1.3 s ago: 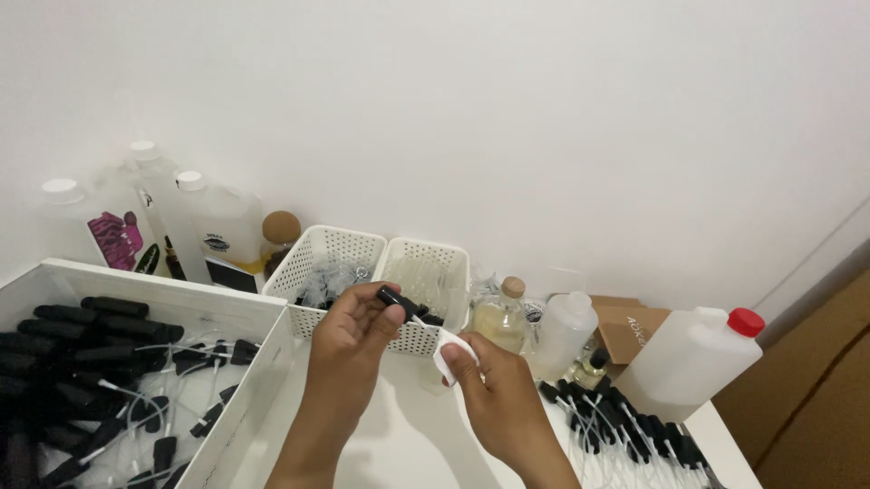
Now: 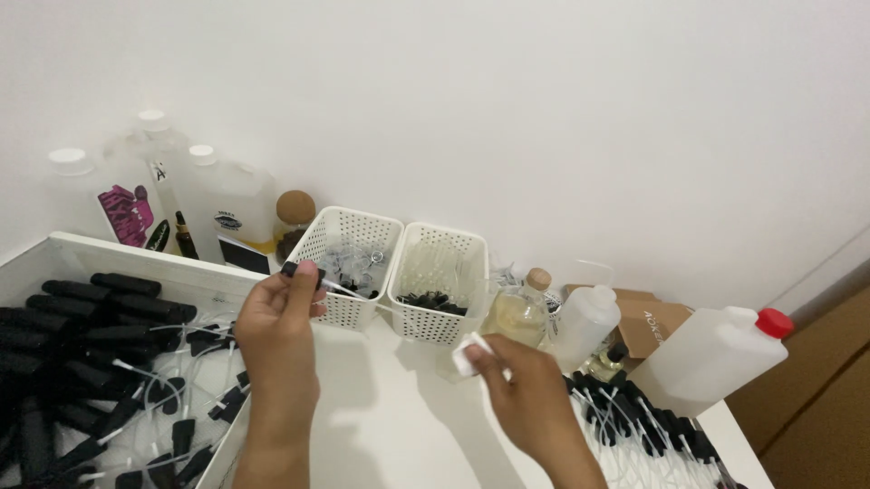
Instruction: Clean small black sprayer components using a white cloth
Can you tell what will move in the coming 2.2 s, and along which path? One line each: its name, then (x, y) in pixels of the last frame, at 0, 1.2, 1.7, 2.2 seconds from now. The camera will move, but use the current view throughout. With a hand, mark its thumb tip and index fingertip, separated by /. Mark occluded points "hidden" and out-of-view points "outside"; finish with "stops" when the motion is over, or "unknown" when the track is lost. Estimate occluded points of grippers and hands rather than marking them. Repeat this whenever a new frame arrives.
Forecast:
black sprayer with clear tube: (304, 274) (448, 315) (372, 280) (449, 305)
left hand: (306, 265)/(305, 277) (446, 318)/(460, 305) (366, 279)/(373, 271) (469, 306)/(448, 308)
right hand: (473, 347)/(463, 364) (482, 339)/(459, 345) (480, 352)/(473, 395) (458, 349)/(470, 382)

